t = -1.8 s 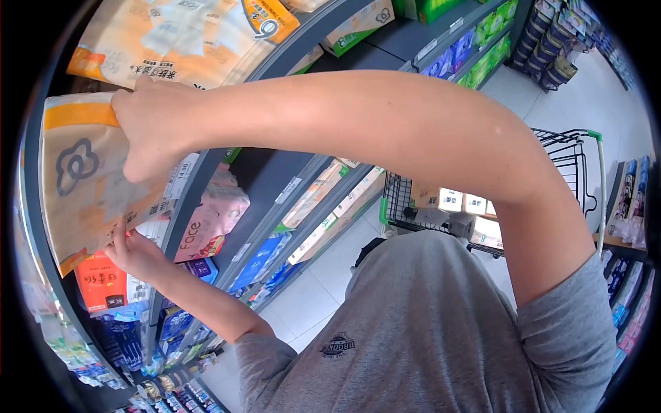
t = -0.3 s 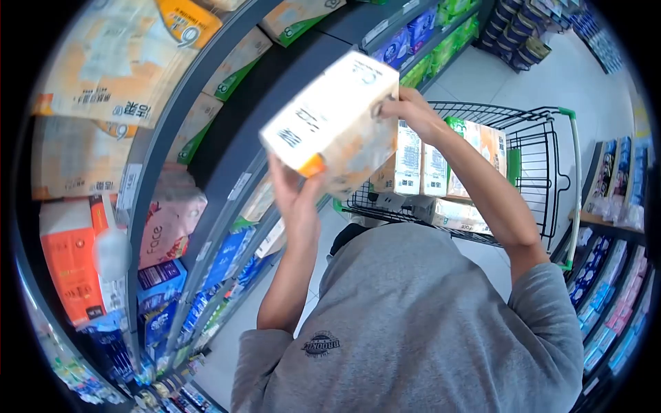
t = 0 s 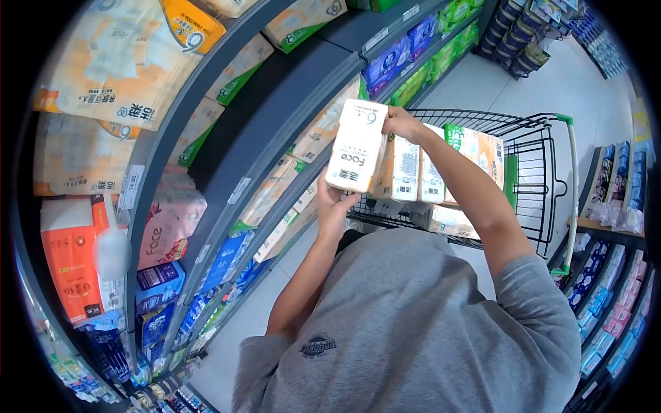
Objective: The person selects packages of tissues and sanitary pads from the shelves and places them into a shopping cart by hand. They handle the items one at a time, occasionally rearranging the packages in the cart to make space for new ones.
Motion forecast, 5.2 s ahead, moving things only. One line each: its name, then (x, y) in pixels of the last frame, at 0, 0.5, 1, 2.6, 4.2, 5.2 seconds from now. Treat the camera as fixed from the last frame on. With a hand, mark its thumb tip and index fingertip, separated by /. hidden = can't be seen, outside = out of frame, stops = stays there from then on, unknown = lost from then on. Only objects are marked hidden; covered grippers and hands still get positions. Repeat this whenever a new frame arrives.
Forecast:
orange and white tissue pack: (358, 147) (386, 148) (385, 139) stops
orange and white tissue pack: (124, 57) (124, 57) (124, 57) (124, 57) (314, 90) (417, 195)
left hand: (358, 198)/(333, 166) (355, 182)/(353, 171) (323, 232)/(321, 230) (252, 147)/(235, 124) (315, 118)/(286, 83) (370, 215)/(374, 196)
right hand: (380, 129)/(368, 117) (401, 160)/(404, 146) (469, 213)/(467, 210) (356, 155)/(348, 137) (432, 86)/(433, 62) (422, 221)/(438, 188)

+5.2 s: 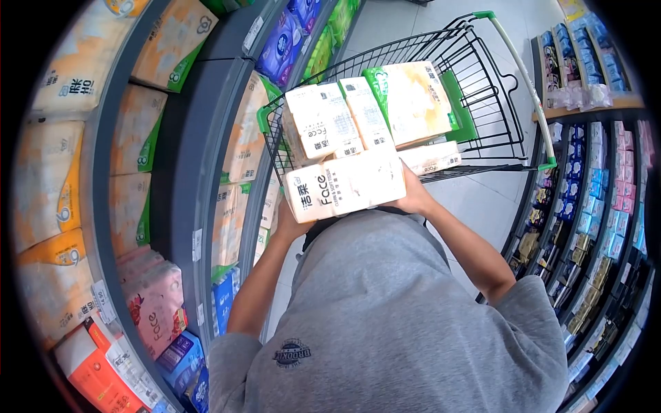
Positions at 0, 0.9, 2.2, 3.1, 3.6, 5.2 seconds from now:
black wire shopping cart with green trim: (413, 119) (413, 119) (410, 109) (416, 110) (431, 93) (438, 63)
orange and white tissue pack: (344, 184) (404, 91) (468, 57) stops
left hand: (323, 211)/(317, 190) (395, 77)/(384, 78) (314, 196)/(295, 189) (316, 172)/(303, 169) (363, 144)/(355, 132) unknown
right hand: (373, 199)/(375, 155) (443, 82)/(440, 87) (490, 107)/(492, 99) (548, 122)/(551, 137) (531, 127)/(537, 134) (524, 113)/(537, 119)

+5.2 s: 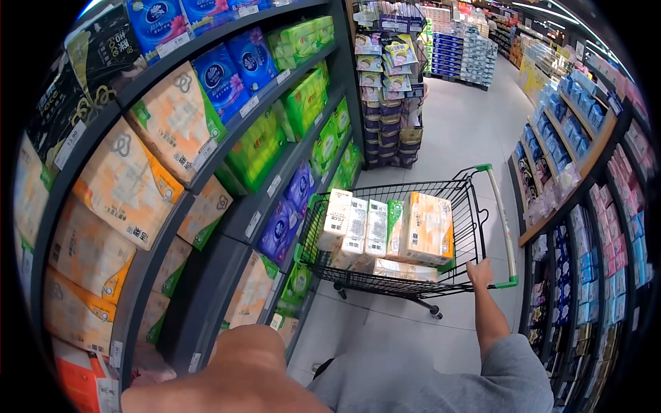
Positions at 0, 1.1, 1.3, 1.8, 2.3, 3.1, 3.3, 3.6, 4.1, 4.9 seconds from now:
left hand: outside outside outside outside (164, 359)/(261, 368) (252, 250)/(274, 273) (254, 238)/(272, 259) (270, 209)/(276, 215) (278, 195)/(271, 190) (263, 193)/(256, 189)
right hand: (470, 264)/(486, 262) (470, 262)/(484, 261) (469, 262)/(485, 261) (469, 261)/(484, 261) (471, 260)/(485, 260) (481, 243)/(486, 249) (482, 241)/(485, 248) (482, 242)/(487, 248) (484, 243)/(490, 249) (487, 247)/(493, 251)

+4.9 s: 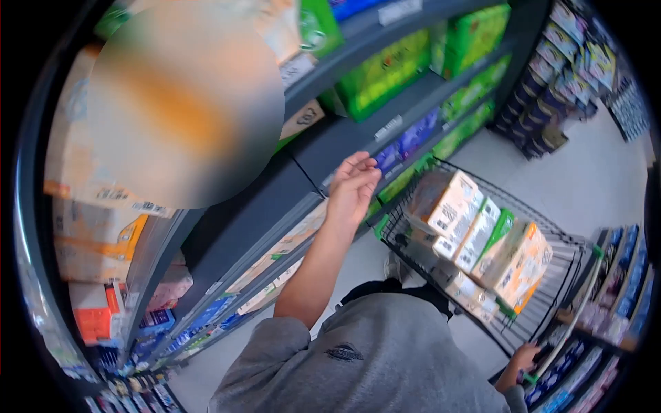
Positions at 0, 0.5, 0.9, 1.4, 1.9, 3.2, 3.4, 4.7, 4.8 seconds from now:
black wire shopping cart with green trim: (485, 263) (494, 257) (502, 250) (512, 242) stops
orange and white tissue pack: (88, 155) (88, 155) (88, 155) (74, 192) (72, 205) (550, 253) (553, 256) (569, 231) (569, 231)

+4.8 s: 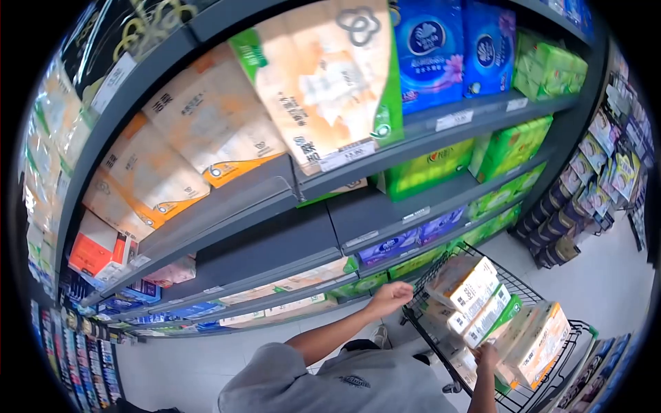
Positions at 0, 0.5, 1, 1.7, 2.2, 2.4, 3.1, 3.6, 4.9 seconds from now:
peach tissue pack with green corners: (322, 88) (327, 85) (341, 73) (513, 337) (510, 383) (506, 383) (495, 377) stops
orange and white tissue pack: (212, 119) (212, 119) (212, 119) (212, 119) (212, 119) (212, 119) (212, 119) (212, 119) (158, 157)
left hand: (410, 294)/(412, 287) (288, 123)/(259, 99) (322, 145)/(284, 111) (506, 348)/(543, 326) (503, 390)/(529, 379) (501, 387)/(524, 375) (453, 308)/(452, 302) (303, 209)/(297, 191) (173, 211)/(162, 200)
right hand: (487, 342)/(484, 345) (378, 94)/(392, 74) (398, 109)/(405, 80) (539, 373)/(538, 360) (521, 406)/(515, 402) (524, 407)/(517, 404) (504, 318)/(504, 317) (432, 195)/(430, 178) (255, 172)/(263, 126)

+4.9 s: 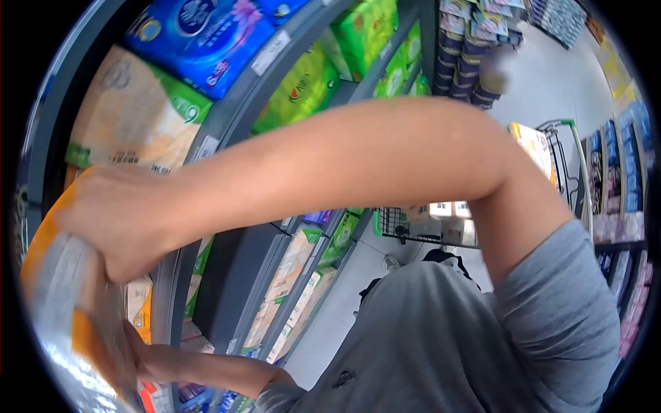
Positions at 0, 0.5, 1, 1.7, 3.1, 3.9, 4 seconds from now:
orange and white tissue pack: (83, 299) (328, 69) (505, 143) (473, 152) stops
orange and white tissue pack: (109, 301) (109, 301) (109, 301) (109, 301) (107, 300) (117, 341) (89, 339)
left hand: (119, 326)/(109, 325) (271, 155)/(242, 132) (465, 143)/(445, 139) (380, 198)/(377, 193) (129, 340)/(122, 347) (149, 349)/(146, 350) (130, 341)/(119, 342)
right hand: (110, 261)/(91, 226) (426, 81)/(397, 44) (504, 149)/(495, 152) (475, 170)/(475, 171) (121, 306)/(103, 278) (127, 290)/(105, 281) (109, 296)/(84, 273)

